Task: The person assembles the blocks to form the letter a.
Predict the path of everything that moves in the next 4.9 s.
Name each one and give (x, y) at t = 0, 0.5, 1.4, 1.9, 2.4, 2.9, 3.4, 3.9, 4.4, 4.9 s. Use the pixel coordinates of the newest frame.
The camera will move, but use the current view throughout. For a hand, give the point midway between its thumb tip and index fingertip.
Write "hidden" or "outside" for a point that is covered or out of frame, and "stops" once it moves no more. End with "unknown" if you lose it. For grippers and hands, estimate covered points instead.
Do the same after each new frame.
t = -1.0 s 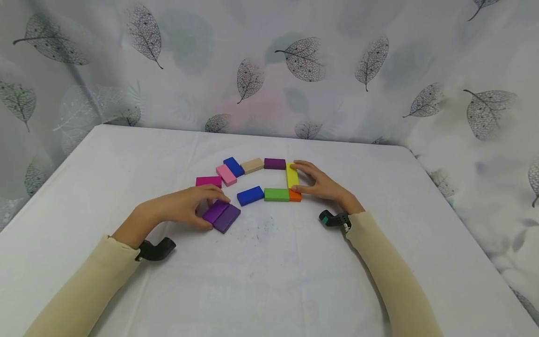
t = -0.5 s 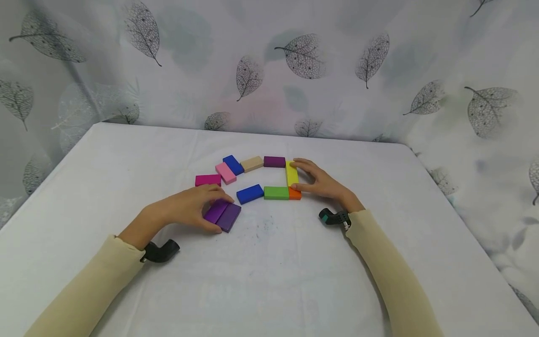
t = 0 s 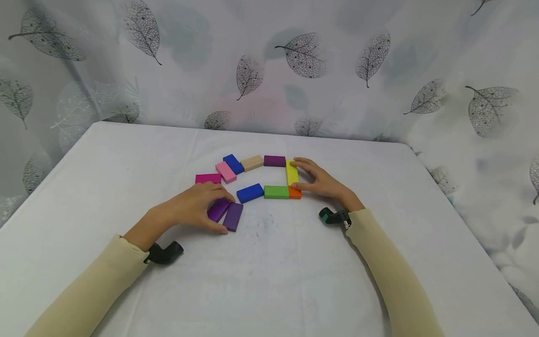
bright violet block: (218, 210) (219, 210) (219, 209) (217, 211) (217, 213) (215, 211) (220, 208) (233, 204) (252, 201) (270, 200)
left hand: (232, 218) (234, 218) (234, 217) (229, 217) (222, 216) (222, 215) (228, 211) (240, 207) (261, 205) (279, 204)

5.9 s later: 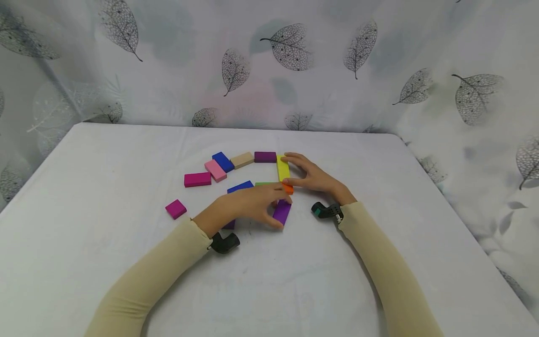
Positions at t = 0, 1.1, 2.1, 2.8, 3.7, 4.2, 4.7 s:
bright violet block: (282, 213) (287, 211) (292, 207) stops
left hand: (289, 216) (290, 215) (292, 210) (289, 212) (273, 207) (258, 201) (245, 192)

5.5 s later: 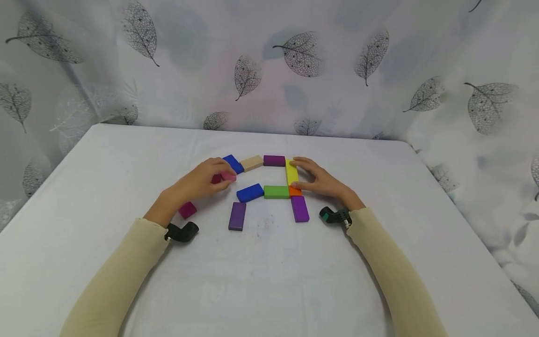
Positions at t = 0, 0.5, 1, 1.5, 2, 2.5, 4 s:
light pink block: (229, 175) (228, 176) (228, 178) (227, 180) (227, 181) (230, 179) (249, 188)
left hand: (234, 181) (229, 180) (229, 179) (228, 181) (229, 182) (231, 181) (249, 190)

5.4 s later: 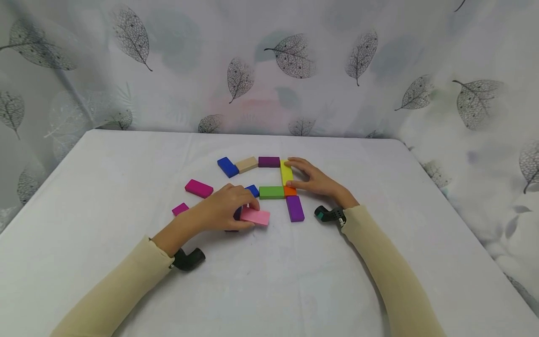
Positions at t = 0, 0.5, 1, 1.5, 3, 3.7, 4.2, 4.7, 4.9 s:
light pink block: (255, 216) (258, 227) (255, 235) (252, 236) stops
left hand: (257, 219) (260, 230) (256, 237) (252, 238) (243, 227) (232, 213) (225, 205) (218, 197) (213, 196)

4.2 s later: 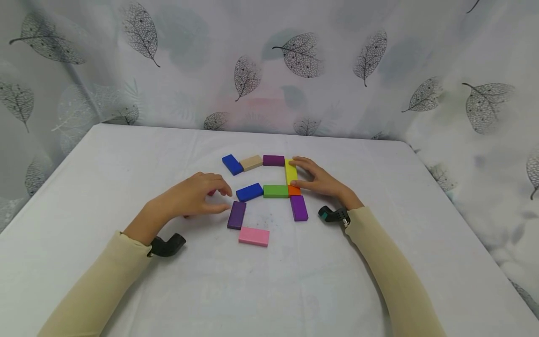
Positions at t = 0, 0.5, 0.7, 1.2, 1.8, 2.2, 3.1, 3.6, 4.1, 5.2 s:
long magenta block: (206, 185) (206, 185) (206, 185) (205, 187) (205, 187) (207, 186) (211, 185) (221, 189) (232, 192) (259, 202)
left hand: (230, 203) (223, 194) (219, 193) (212, 190) (213, 189) (213, 188) (217, 187) (225, 191) (237, 195) (260, 207)

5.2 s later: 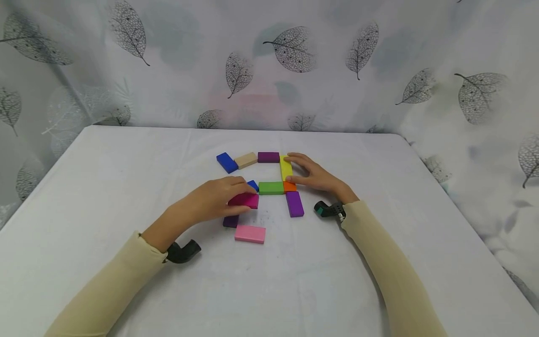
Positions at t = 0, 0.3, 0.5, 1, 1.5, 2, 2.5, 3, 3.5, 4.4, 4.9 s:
long magenta block: (244, 200) (251, 202) (255, 204) (266, 212) (273, 217) (277, 221) (281, 224) (283, 227) (283, 232) stops
left hand: (254, 204) (259, 206) (263, 208) (274, 215) (279, 220) (276, 221) (280, 225) (284, 230) (285, 234) stops

